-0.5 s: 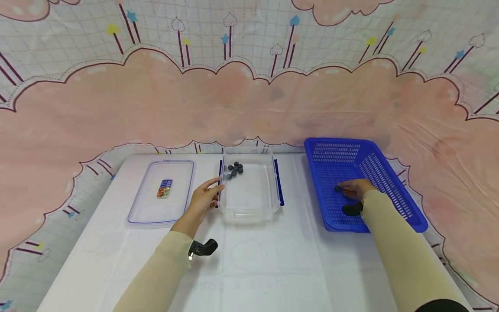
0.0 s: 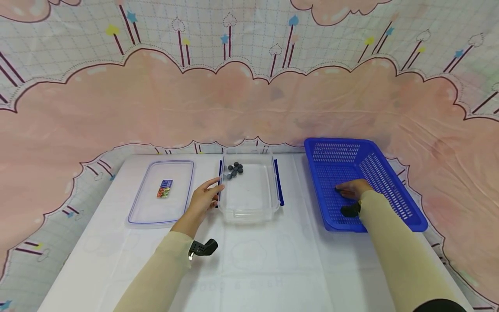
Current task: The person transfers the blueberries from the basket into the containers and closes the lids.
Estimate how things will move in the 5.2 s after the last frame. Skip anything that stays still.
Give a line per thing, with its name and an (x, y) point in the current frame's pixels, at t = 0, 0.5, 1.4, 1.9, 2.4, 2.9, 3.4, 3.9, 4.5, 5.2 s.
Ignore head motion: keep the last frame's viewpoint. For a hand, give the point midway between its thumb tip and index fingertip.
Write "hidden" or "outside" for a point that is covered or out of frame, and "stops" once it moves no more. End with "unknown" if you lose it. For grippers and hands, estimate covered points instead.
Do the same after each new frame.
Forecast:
dark blueberry: (338, 189) (337, 188) (328, 178) (324, 170) (319, 170) (316, 169) (312, 168) (302, 171) (286, 170) (270, 167)
right hand: (334, 188) (331, 185) (321, 175) (320, 168) (315, 167) (311, 167) (308, 165) (298, 167) (283, 167) (270, 165)

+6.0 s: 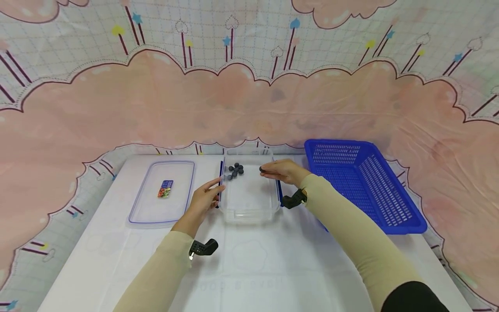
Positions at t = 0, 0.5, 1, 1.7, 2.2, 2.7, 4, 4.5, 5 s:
dark blueberry: (261, 169) (255, 171) (247, 171) (253, 179) stops
left hand: (218, 181) (218, 182) (218, 182) (218, 182) (218, 182) (201, 178) (133, 192) (133, 194) (130, 198)
right hand: (257, 168) (249, 166) (241, 167) (243, 170) (236, 168) (217, 172) (183, 207) (183, 207) (180, 210)

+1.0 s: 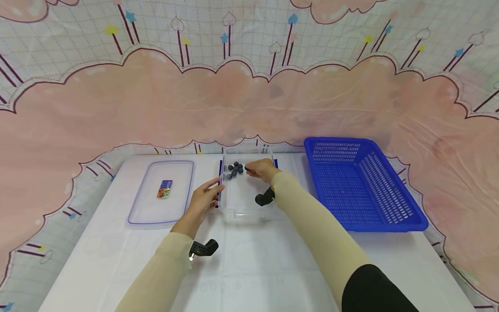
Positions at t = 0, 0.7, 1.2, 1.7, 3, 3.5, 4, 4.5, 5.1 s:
left hand: (217, 181) (217, 181) (217, 181) (200, 177) (131, 193) (131, 195) (128, 199) (125, 198) (136, 185)
right hand: (240, 166) (242, 169) (235, 168) (216, 171) (182, 207) (182, 207) (179, 210) (180, 208) (196, 196)

